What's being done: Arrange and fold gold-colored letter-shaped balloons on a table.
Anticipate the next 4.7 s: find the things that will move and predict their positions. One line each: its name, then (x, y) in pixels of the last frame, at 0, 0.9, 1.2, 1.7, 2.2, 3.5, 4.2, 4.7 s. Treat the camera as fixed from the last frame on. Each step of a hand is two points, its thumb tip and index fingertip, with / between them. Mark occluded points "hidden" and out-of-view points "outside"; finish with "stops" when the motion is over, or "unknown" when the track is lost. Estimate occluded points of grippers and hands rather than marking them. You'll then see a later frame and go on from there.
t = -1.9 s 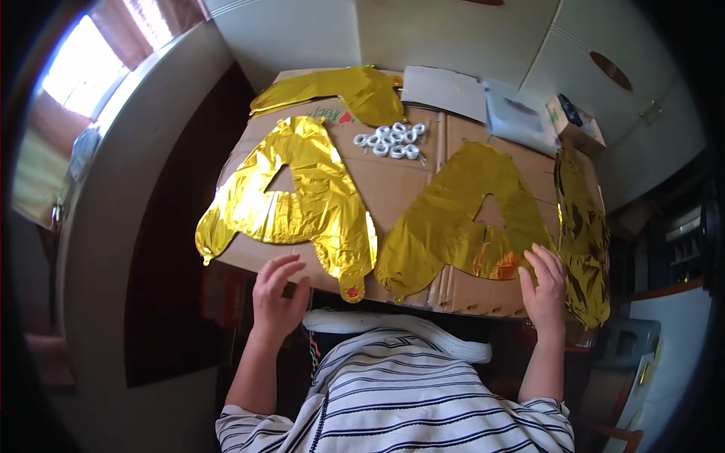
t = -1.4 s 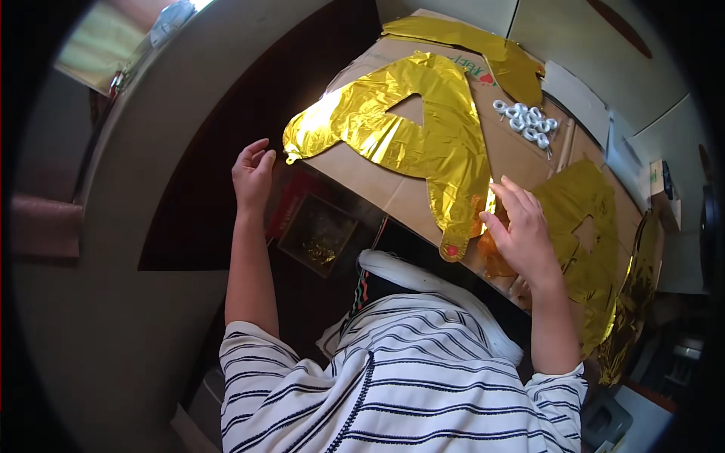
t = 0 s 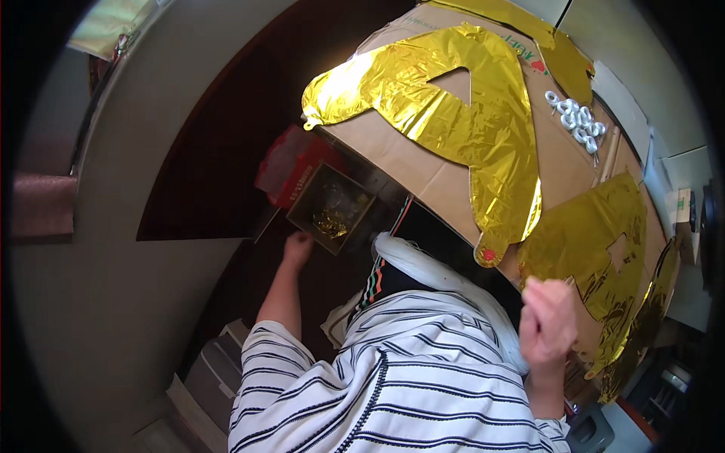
gold foil letter balloon: (646, 317) (646, 317) (646, 317) (646, 317) (646, 317) (634, 307) (642, 434) (641, 318)
left hand: (312, 239)/(311, 237) (477, 276)/(483, 265) (476, 261)/(488, 210) (519, 252)/(536, 215) (516, 278)/(545, 259) (658, 267)/(661, 257) (666, 289)/(674, 273) (619, 352)/(621, 342)
right hand: (527, 303)/(529, 294) (596, 339)/(606, 329) (577, 323)/(589, 311) (557, 270)/(575, 249) (587, 333)/(603, 320) (667, 255)/(664, 257) unknown

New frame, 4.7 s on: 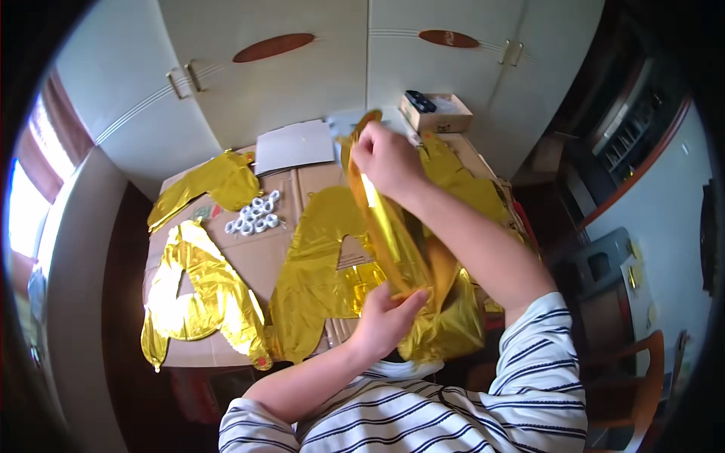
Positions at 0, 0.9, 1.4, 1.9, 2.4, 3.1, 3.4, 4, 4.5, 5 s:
gold foil letter balloon: (406, 255) (368, 265) (368, 266) (355, 266) (331, 262) stops
left hand: (425, 292)/(424, 282) (350, 309)/(336, 287) (356, 349)/(346, 326) (351, 338)/(350, 315) (265, 256)/(263, 249) (248, 159)/(243, 164) (244, 161)/(238, 167) (236, 161)/(234, 171) (247, 165)/(238, 167) (254, 162)/(237, 172)
right hand: (355, 148)/(365, 148) (340, 209)/(338, 197) (339, 208)/(336, 194) (336, 207)/(332, 193) (334, 188)/(332, 180) (266, 163)/(266, 164) (262, 165)/(262, 167) (255, 171)/(253, 172) (259, 170)/(253, 169) (263, 182)/(253, 179)

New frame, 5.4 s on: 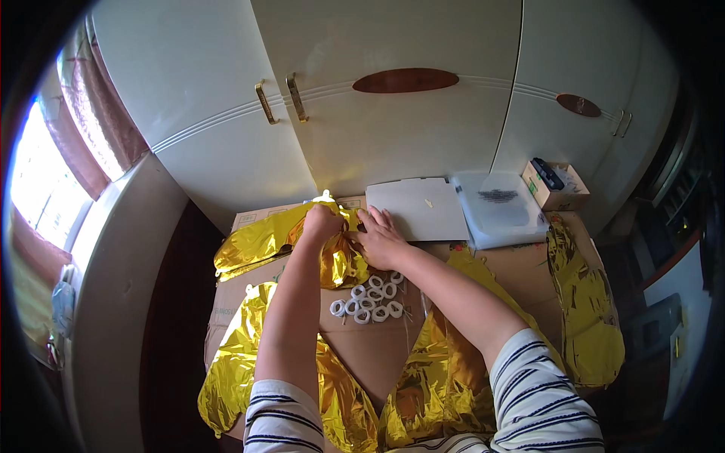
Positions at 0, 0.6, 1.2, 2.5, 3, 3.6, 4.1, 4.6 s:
gold foil letter balloon: (294, 230) (292, 229) (304, 234) outside outside hidden (620, 434) (607, 444)
left hand: (344, 219)/(330, 220) (346, 222)/(333, 218) (290, 203)/(287, 206) (219, 380)/(179, 260) (451, 420)/(466, 375) outside/(489, 407) (519, 393)/(523, 367) (519, 401)/(518, 385)
right hand: (363, 245)/(348, 235) (351, 254)/(341, 235) (345, 243)/(343, 238) outside outside (668, 366)/(674, 345) (657, 349)/(651, 318) (659, 318)/(662, 286)

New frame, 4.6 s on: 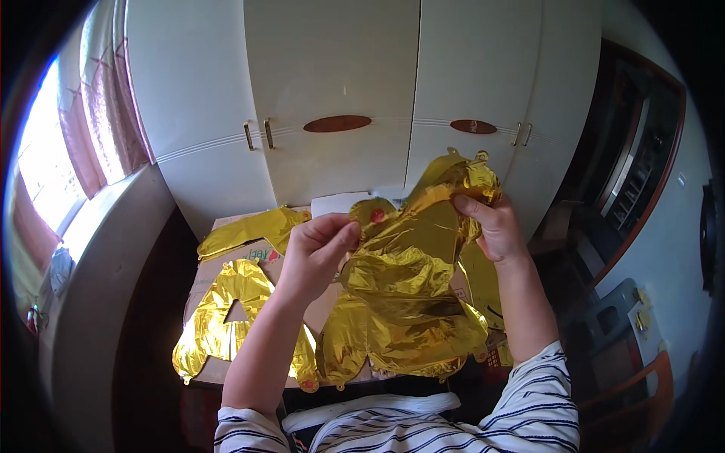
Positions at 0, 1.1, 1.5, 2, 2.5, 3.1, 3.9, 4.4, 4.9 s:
gold foil letter balloon: (417, 238) (404, 304) (414, 317) (411, 307) (410, 313) (406, 313) (404, 307) (404, 312) (405, 313)
left hand: (357, 225)/(362, 228) (358, 251)/(403, 264) (393, 283)/(394, 288) (384, 261)/(386, 262) (378, 274)/(362, 245) (377, 278)/(378, 260) (382, 293)/(376, 283) (379, 290)/(373, 281) (375, 290)/(371, 281)
right hand: (460, 196)/(457, 181) (494, 274)/(474, 284) (476, 342)/(468, 330) (479, 307)/(465, 302) (465, 330)/(460, 317) (461, 331)/(457, 320) (464, 323)/(458, 314) (462, 321)/(456, 313) (458, 322)/(453, 312)

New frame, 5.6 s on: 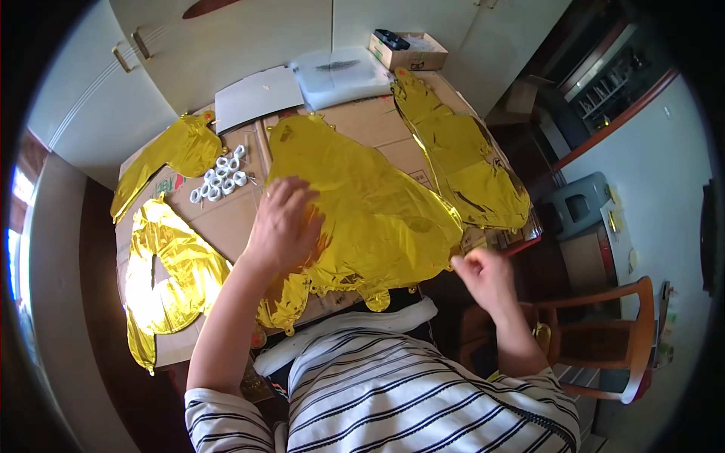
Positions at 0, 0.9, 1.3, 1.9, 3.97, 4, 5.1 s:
gold foil letter balloon: (357, 210) (353, 213) (355, 212) (341, 208) (340, 205) stops
left hand: (316, 218)/(312, 193) (330, 271)/(331, 245) (334, 261)/(332, 229) (324, 259)/(330, 227) (367, 246)/(377, 228) (367, 246)/(377, 228) (375, 247)/(376, 223)
right hand: (456, 260)/(467, 262) (425, 263)/(423, 264) (429, 255)/(439, 253) (374, 295)/(368, 275) (397, 269)/(389, 245) (398, 269)/(389, 245) (406, 299)/(400, 273)

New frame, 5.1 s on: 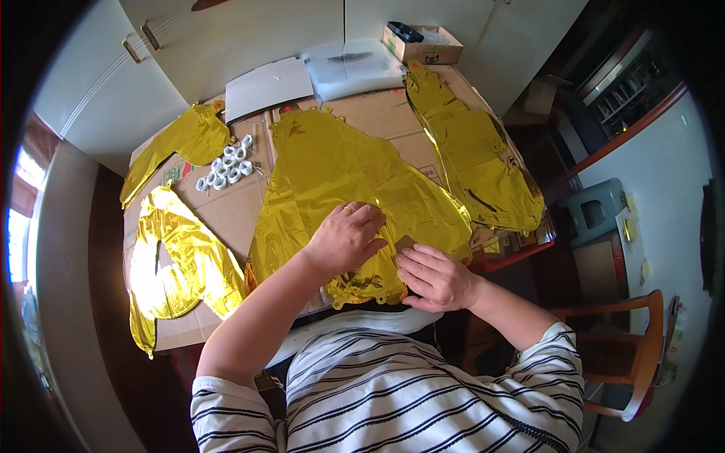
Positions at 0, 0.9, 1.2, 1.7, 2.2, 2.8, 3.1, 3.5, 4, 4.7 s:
left hand: (380, 243)/(382, 218) (382, 242)/(383, 211) (382, 242)/(383, 211) (352, 218)/(351, 194) (379, 241)/(386, 219) (376, 245)/(382, 223) (379, 252)/(383, 225) (379, 252)/(382, 222) (378, 253)/(381, 223) (377, 251)/(380, 228)
right hand: (410, 298)/(405, 271) (410, 292)/(394, 270) (408, 287)/(396, 269) (410, 288)/(397, 273) (411, 290)/(395, 274) (411, 304)/(400, 288) (406, 284)/(400, 260) (407, 287)/(401, 271) (416, 199)/(419, 187) (378, 148)/(391, 145)

